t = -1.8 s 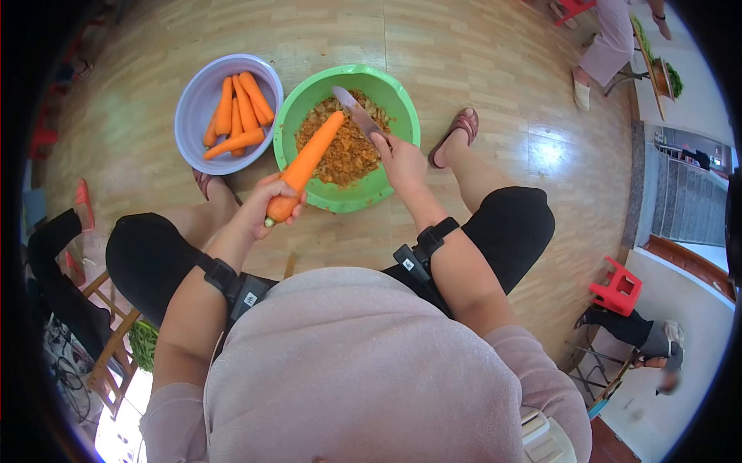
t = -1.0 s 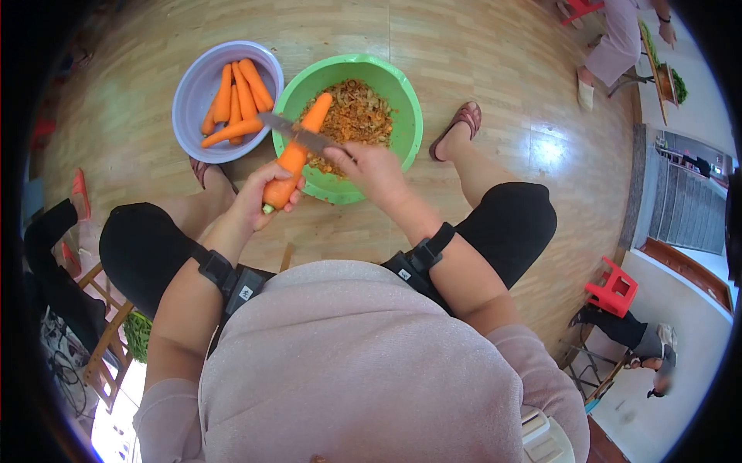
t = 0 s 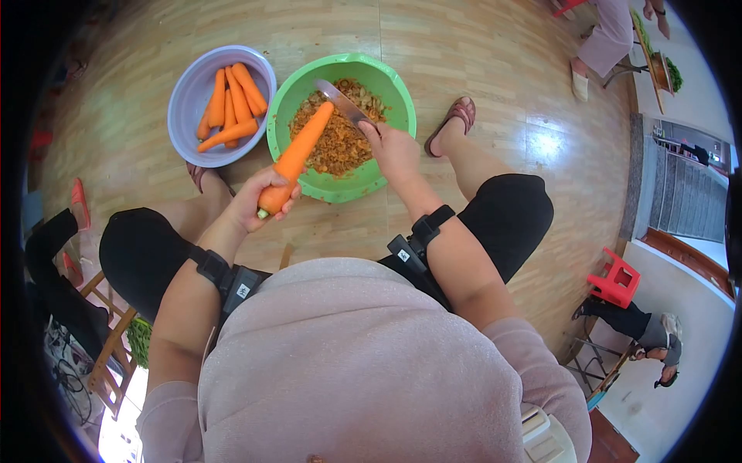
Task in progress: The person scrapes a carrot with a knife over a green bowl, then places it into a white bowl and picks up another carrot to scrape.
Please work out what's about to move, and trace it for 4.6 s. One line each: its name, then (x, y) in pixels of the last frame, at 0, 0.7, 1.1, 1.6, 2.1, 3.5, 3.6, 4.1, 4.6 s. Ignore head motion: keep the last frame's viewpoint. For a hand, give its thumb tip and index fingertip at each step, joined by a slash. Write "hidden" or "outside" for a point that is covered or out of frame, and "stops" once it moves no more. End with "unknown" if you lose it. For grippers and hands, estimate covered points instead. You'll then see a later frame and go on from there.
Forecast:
large orange carrot: (297, 156) (297, 163) (304, 163) (301, 170) (298, 163) (308, 155) (308, 156) (342, 155) (343, 140)
steel knife: (351, 112) (318, 133) (359, 128) (357, 146) (321, 137) (340, 120) (361, 110) (365, 138) (386, 122)
left hand: (282, 177)/(303, 169) (297, 194)/(293, 173) (296, 199)/(292, 171) (286, 198)/(281, 169) (296, 183)/(294, 173) (296, 181)/(311, 169) (298, 186)/(313, 171) (300, 182)/(308, 149) (301, 138)/(273, 92)
right hand: (361, 127)/(374, 138) (334, 143)/(349, 153) (367, 136)/(382, 149) (365, 150)/(381, 158) (339, 151)/(352, 156) (354, 134)/(362, 140) (371, 125)/(377, 131) (370, 128)/(361, 153) (359, 163)/(363, 131)

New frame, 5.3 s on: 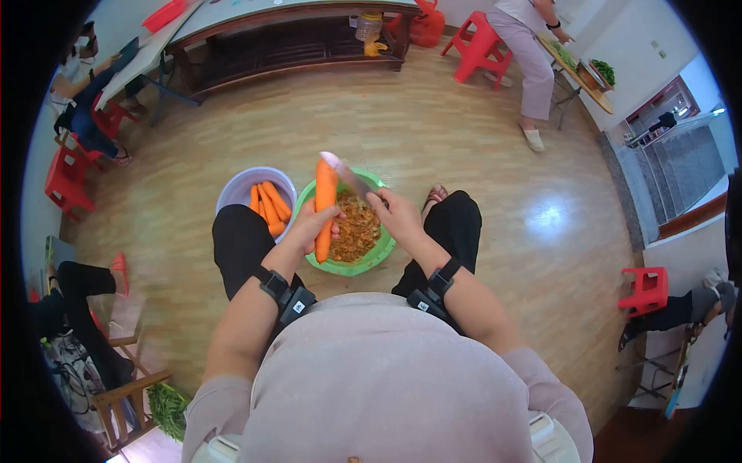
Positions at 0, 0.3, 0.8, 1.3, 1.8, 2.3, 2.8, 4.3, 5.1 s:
large orange carrot: (325, 206) (325, 224) (323, 230) (320, 231) (317, 231) (319, 230) (321, 234) stops
steel knife: (357, 185) (337, 206) (329, 211) (326, 211) (329, 201) (345, 193) (349, 197) (335, 200) (348, 192)
left hand: (338, 208)/(335, 202) (338, 233)/(333, 226) (335, 237)/(331, 231) (331, 239)/(326, 234) (327, 240)/(323, 231) (326, 242)/(322, 231) (325, 244)/(321, 231) (327, 243)/(318, 232) (333, 241)/(326, 235)
right hand: (370, 197)/(375, 202) (350, 214)/(362, 217) (340, 214)/(352, 216) (337, 218)/(351, 219) (342, 209)/(354, 213) (352, 202)/(362, 207) (352, 204)/(366, 211) (344, 206)/(357, 213) (353, 200)/(367, 209)

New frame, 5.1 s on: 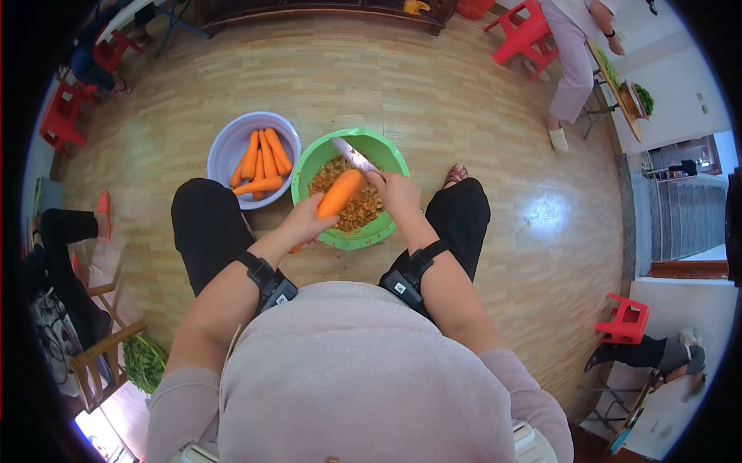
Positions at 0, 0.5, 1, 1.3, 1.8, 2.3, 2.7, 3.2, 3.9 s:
steel knife: (363, 163) (325, 190) (349, 166) (344, 169) (348, 166) (357, 164) (363, 163) (347, 168) (361, 167)
left hand: (337, 219)/(329, 209) (336, 213)/(332, 194) (331, 219)/(328, 206) (333, 218)/(329, 207) (328, 218)/(324, 207) (332, 218)/(328, 209) (331, 227)/(329, 213) (329, 224)/(326, 210) (327, 223)/(323, 209)
right hand: (368, 174)/(381, 185) (339, 198)/(356, 200) (361, 179)/(375, 185) (356, 180)/(372, 187) (359, 178)/(373, 185) (365, 176)/(379, 186) (369, 174)/(383, 185) (359, 180)/(375, 188) (367, 176)/(380, 187)

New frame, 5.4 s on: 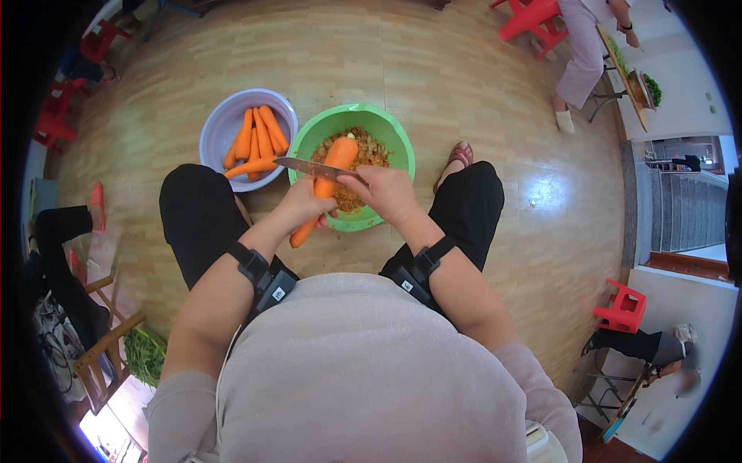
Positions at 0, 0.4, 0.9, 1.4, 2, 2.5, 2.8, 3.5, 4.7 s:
steel knife: (323, 171) (360, 141) (351, 146) (322, 175) (338, 157) (355, 142) (362, 138) (375, 137) (362, 142)
right hand: (342, 179)/(361, 182) (369, 155)/(386, 166) (360, 159)/(377, 166) (339, 185)/(357, 188) (356, 166)/(372, 172) (368, 155)/(385, 167) (370, 153)/(385, 163) (384, 150)/(390, 164) (373, 157)/(388, 167)

